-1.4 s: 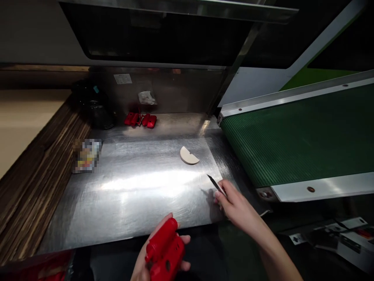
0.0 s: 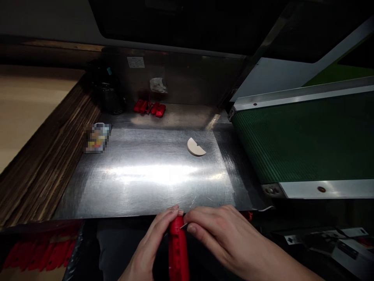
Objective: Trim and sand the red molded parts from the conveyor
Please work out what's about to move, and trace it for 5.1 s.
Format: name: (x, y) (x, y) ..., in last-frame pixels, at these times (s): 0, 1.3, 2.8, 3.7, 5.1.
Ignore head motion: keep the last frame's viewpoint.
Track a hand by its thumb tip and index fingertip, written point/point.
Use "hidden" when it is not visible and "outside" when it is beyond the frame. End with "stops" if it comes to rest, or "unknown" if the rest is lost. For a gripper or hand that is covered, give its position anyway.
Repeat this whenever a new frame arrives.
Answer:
red molded plastic part: (178, 250) (178, 258) (178, 249) (181, 251) (179, 244)
left hand: outside/(177, 214) (188, 280)/(182, 217) (189, 278)/(182, 210) (187, 272)/(187, 211) (181, 262)/(183, 207)
right hand: (187, 224)/(191, 240) (188, 233)/(192, 242) (190, 223)/(192, 237) (193, 228)/(186, 227) (191, 218)/(185, 229)

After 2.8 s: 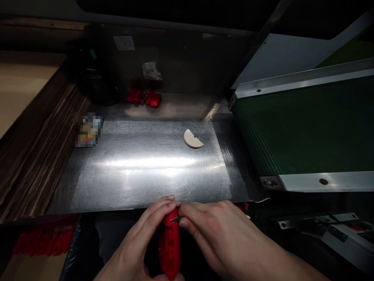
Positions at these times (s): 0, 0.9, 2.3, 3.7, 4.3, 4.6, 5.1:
left hand: (180, 272)/(173, 207) (178, 266)/(178, 208) (172, 255)/(174, 204) (173, 260)/(174, 206) (173, 268)/(170, 204) (172, 266)/(170, 209) (175, 266)/(175, 214)
right hand: (181, 220)/(183, 233) (184, 223)/(178, 222) (183, 214)/(177, 225) (181, 216)/(179, 231) (182, 215)/(188, 235) (179, 220)/(183, 236) (180, 227)/(184, 236)

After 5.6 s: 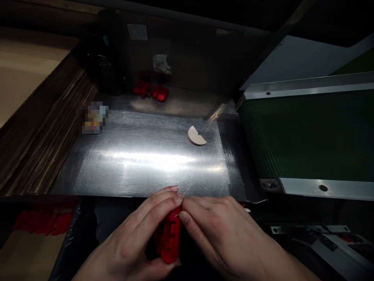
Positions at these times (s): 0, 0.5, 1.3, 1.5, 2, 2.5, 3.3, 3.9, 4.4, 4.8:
red molded plastic part: (169, 235) (169, 232) (170, 215) (171, 213) (170, 217) (173, 219) (173, 205) (174, 200) (169, 203) (166, 201)
slim metal trimming knife: hidden (179, 212) (194, 202) (192, 201) (201, 199) (199, 203) (205, 197) (210, 178) (206, 167) (203, 166)
left hand: (169, 248)/(178, 203) (167, 243)/(179, 201) (166, 224)/(177, 187) (164, 222)/(179, 189) (163, 229)/(173, 185) (163, 231)/(180, 187) (166, 214)/(172, 180) (166, 209)/(176, 180) (176, 222)/(170, 179) (164, 207)/(169, 180)
right hand: (179, 216)/(179, 224) (179, 213)/(181, 224) (179, 203)/(179, 204) (184, 198)/(179, 204) (185, 195)/(185, 203) (187, 203)/(187, 208) (185, 199)/(188, 198) (196, 177)/(196, 178) (203, 159)/(200, 156) (181, 192)/(178, 193)

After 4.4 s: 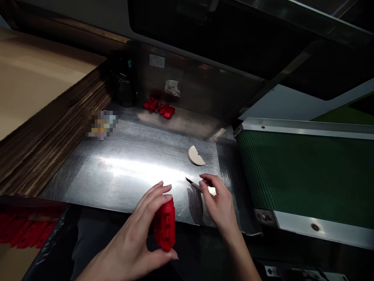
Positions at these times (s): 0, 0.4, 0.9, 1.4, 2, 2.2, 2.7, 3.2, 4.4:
red molded plastic part: (165, 224) (162, 222) (162, 220) (158, 215) (162, 218) (161, 219) (161, 217) (160, 216) (149, 205)
left hand: (169, 247)/(170, 199) (159, 228)/(169, 199) (150, 225)/(169, 202) (151, 223)/(164, 198) (151, 223)/(170, 202) (152, 223)/(170, 200) (151, 223)/(170, 200) (151, 221)/(169, 196) (156, 233)/(142, 182)
right hand: (201, 181)/(199, 177) (181, 215)/(178, 215) (181, 210)/(176, 218) (196, 200)/(191, 201) (185, 223)/(179, 228) (185, 223)/(178, 222) (198, 220)/(203, 222) (176, 214)/(173, 210) (193, 158)/(196, 153)

